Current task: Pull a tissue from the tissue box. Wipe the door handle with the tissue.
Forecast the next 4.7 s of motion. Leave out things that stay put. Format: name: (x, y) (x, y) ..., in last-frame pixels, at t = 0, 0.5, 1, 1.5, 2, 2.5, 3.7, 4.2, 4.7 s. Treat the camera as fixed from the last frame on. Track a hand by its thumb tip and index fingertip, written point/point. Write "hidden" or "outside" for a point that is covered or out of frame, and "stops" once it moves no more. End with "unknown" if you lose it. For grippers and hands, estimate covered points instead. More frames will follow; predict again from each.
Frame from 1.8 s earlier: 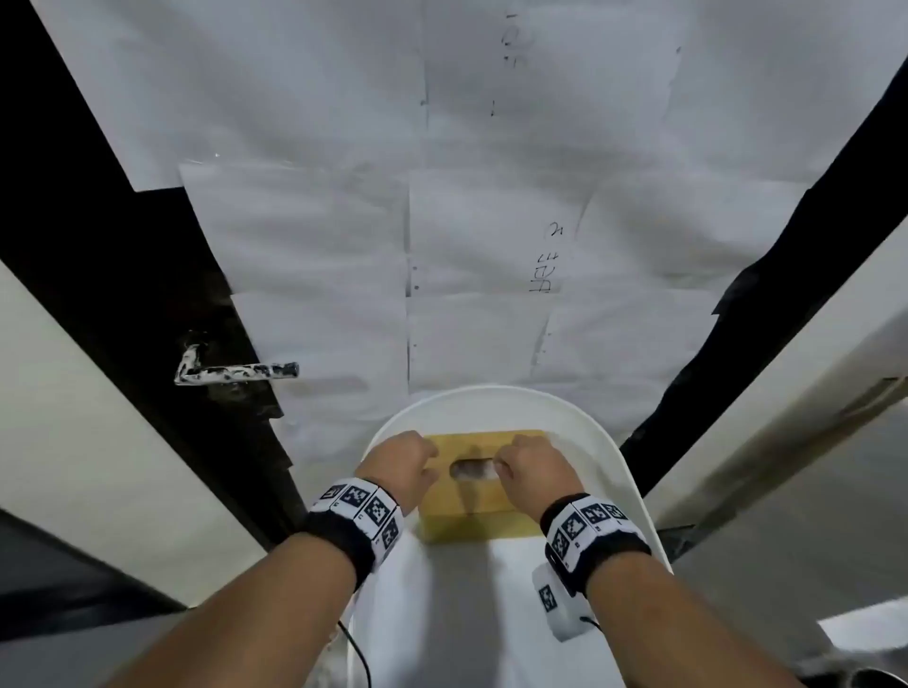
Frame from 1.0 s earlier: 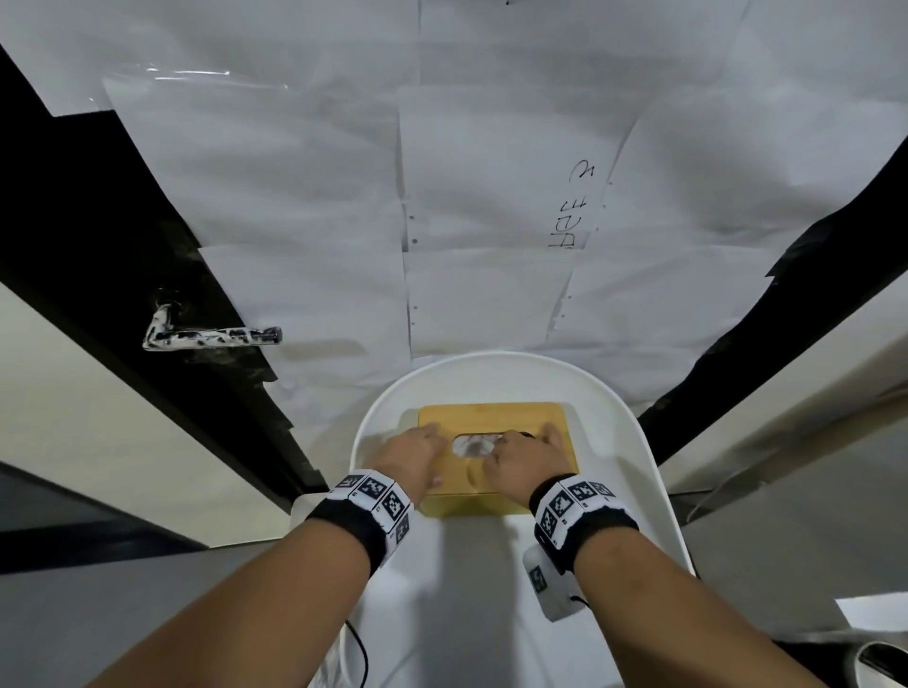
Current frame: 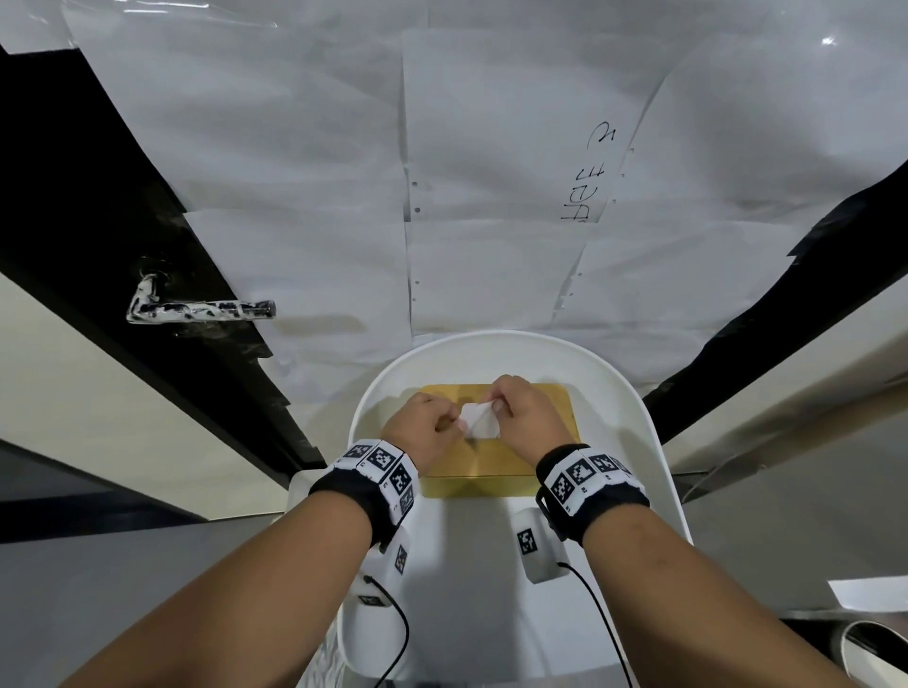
white tissue: (480, 418) (469, 419) (460, 406) (448, 427) (448, 418) (398, 392) (189, 341) (232, 277) (231, 311)
left hand: (460, 422)/(457, 425) (436, 385)/(434, 393) (416, 369)/(418, 377) (436, 378)/(443, 385) (418, 390)/(422, 399) (398, 403)/(385, 372) (129, 305)/(142, 301) (35, 268)/(6, 263) (15, 235)/outside
right hand: (502, 404)/(488, 403) (501, 412)/(489, 402) (491, 440)/(477, 441) (487, 419)/(463, 370) (474, 399)/(456, 394) (428, 363)/(422, 368) (175, 305)/(224, 278) (232, 284)/(232, 255) (261, 322)/(246, 290)

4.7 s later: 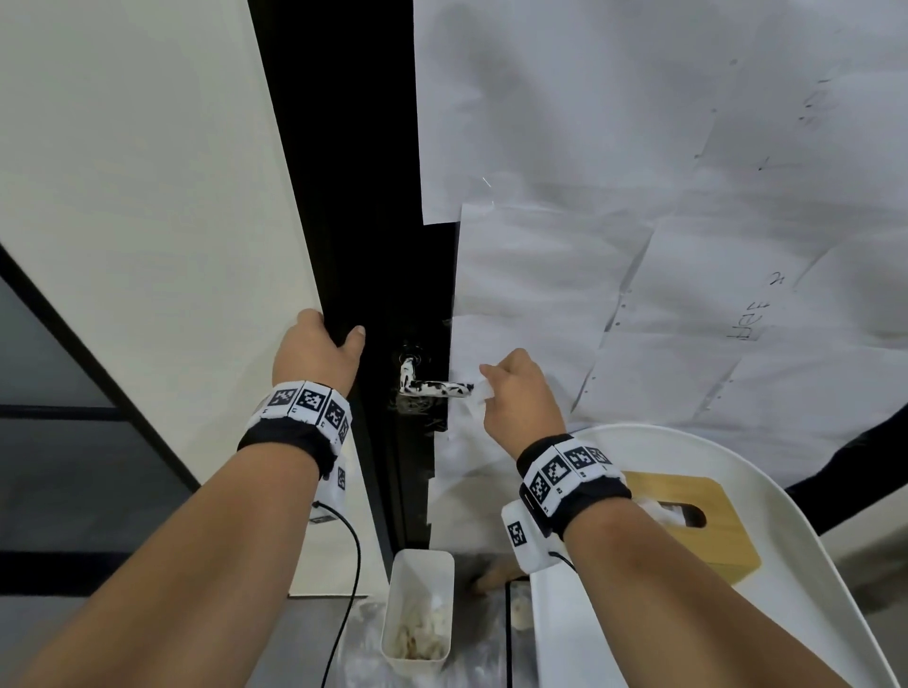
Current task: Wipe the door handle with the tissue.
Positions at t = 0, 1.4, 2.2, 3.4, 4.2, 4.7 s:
white tissue: (481, 390) (491, 391) (502, 405) (500, 390) (481, 390) (499, 405)
right hand: (501, 400)/(486, 375) (520, 405)/(497, 391) (512, 404)/(505, 400) (519, 400)/(504, 393) (504, 395)/(479, 384) (502, 404)/(498, 410)

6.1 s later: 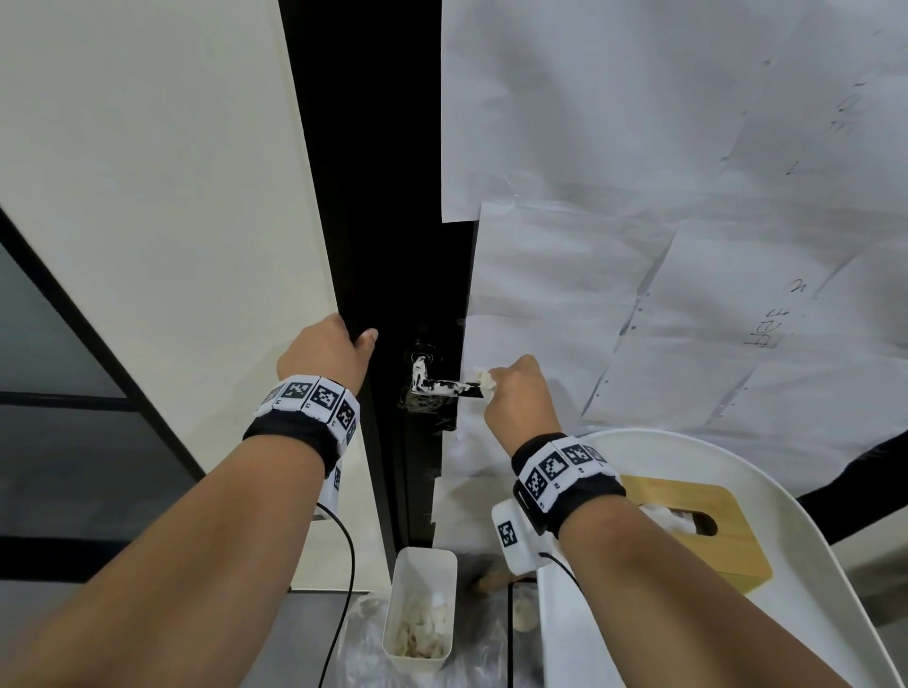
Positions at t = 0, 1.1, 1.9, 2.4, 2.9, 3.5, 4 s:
white tissue: (484, 383) (481, 379) (465, 379) (459, 370) (440, 372) (415, 381) (427, 386)
left hand: (370, 327)/(342, 347) (370, 326)/(342, 347) (369, 327)/(340, 346) (374, 328)/(339, 349) (386, 350)/(384, 343) (408, 374)/(406, 373) (382, 393)/(386, 400)
right hand: (510, 397)/(492, 393) (501, 385)/(493, 388) (489, 373)/(476, 378) (485, 366)/(468, 364) (459, 360)/(450, 360) (420, 368)/(419, 365) (477, 344)/(455, 341)

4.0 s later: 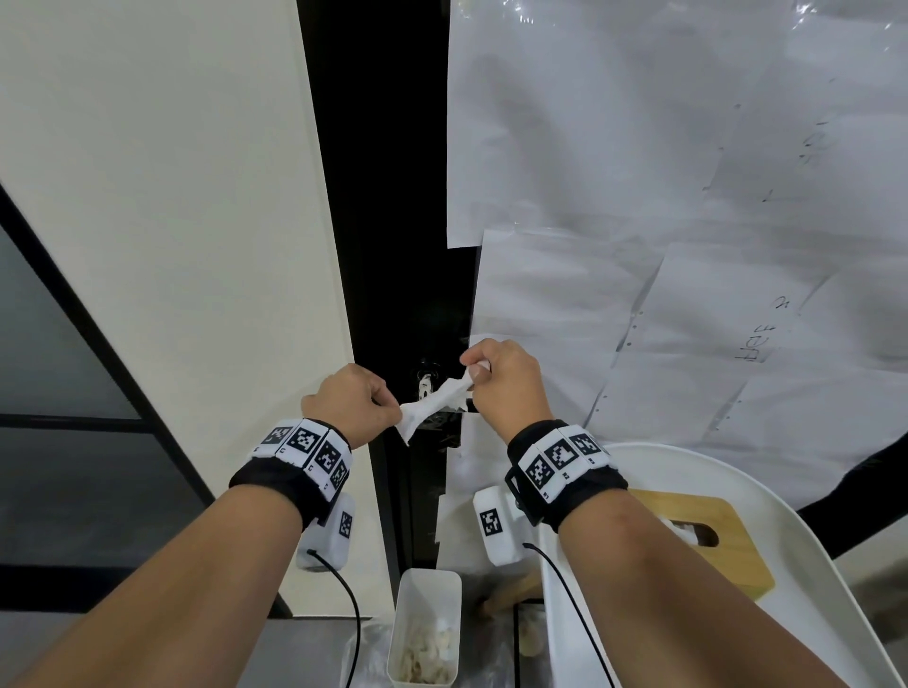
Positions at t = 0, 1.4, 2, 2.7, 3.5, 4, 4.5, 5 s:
white tissue: (434, 401) (450, 390) (452, 396) (463, 410) (465, 406) (477, 395) (477, 392) (453, 394)
left hand: (391, 409)/(395, 416) (421, 373)/(410, 394) (444, 384)/(443, 387) (457, 432)/(455, 414) (454, 390)/(452, 388) (457, 401)/(462, 394) (461, 419)/(458, 420) (449, 407)/(443, 406)
right hand: (481, 361)/(461, 358) (482, 384)/(476, 357) (469, 368)/(446, 357) (480, 377)/(466, 383) (489, 378)/(478, 373) (507, 381)/(487, 366) (514, 392)/(492, 388) (494, 407)/(491, 403)

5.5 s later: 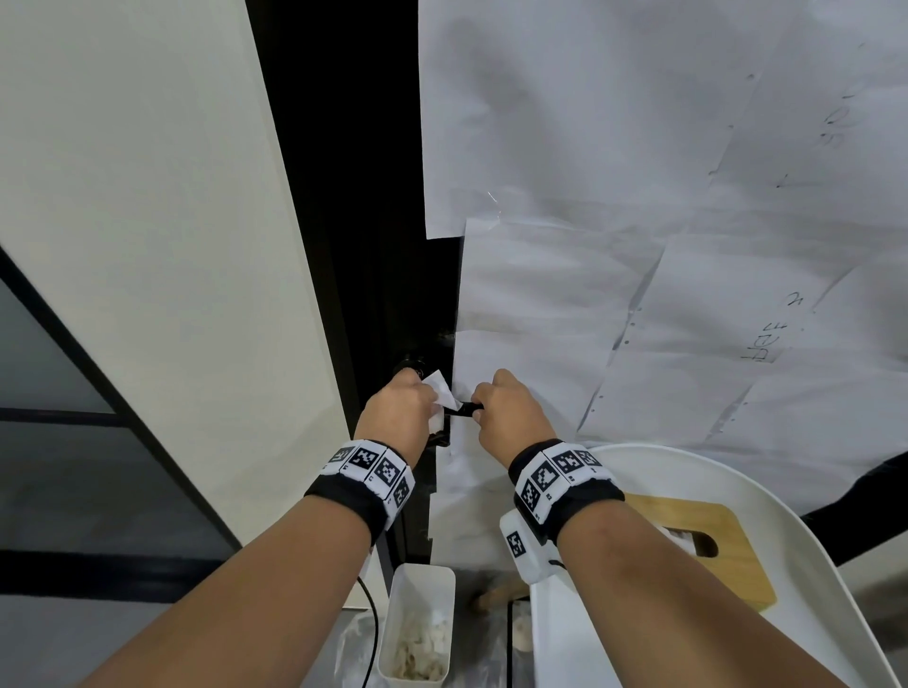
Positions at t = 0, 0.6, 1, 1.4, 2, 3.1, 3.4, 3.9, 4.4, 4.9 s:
white tissue: (438, 396) (440, 436) (439, 452) (456, 424) (401, 411) (426, 401) (422, 405) (418, 400) (418, 416) (402, 394)
left hand: (433, 399)/(427, 400) (425, 439)/(442, 429) (442, 459)/(437, 447) (457, 432)/(456, 426) (404, 415)/(384, 411) (424, 401)/(406, 413) (420, 402)/(399, 413) (405, 404)/(404, 414) (415, 396)/(413, 403) (388, 382)/(394, 369)

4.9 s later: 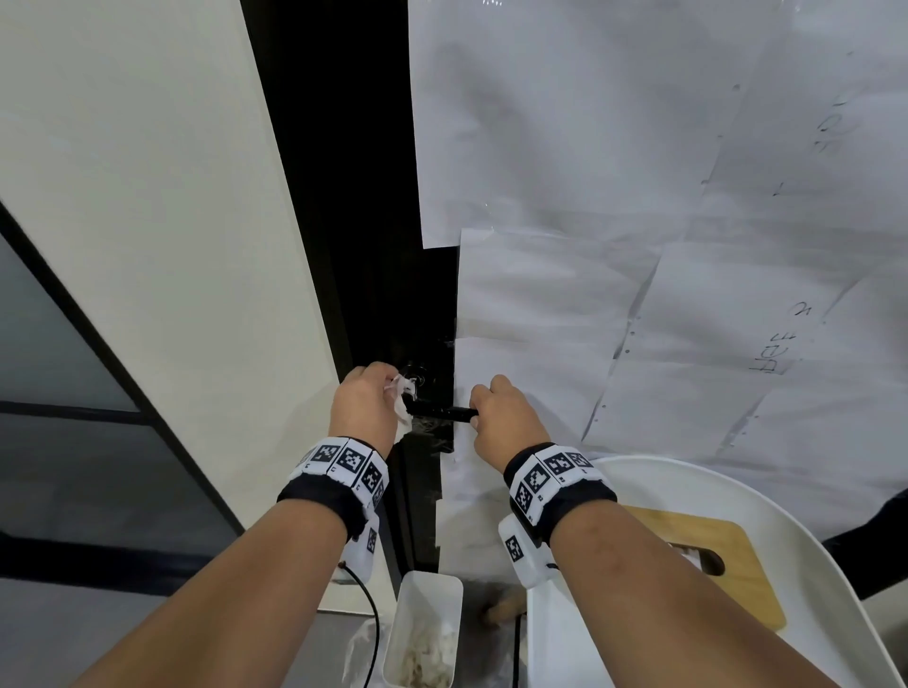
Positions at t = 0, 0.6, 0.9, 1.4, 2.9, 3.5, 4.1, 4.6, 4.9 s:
white tissue: (402, 399) (404, 387) (411, 384) (413, 398) (414, 393) (404, 386) (405, 379) (412, 393) (417, 405)
left hand: (388, 386)/(395, 374) (389, 373)/(403, 368) (387, 382)/(409, 370) (394, 383)/(412, 386) (396, 379)/(405, 374) (388, 373)/(395, 364) (391, 367)/(405, 361) (399, 380)/(411, 371) (402, 397)/(420, 392)

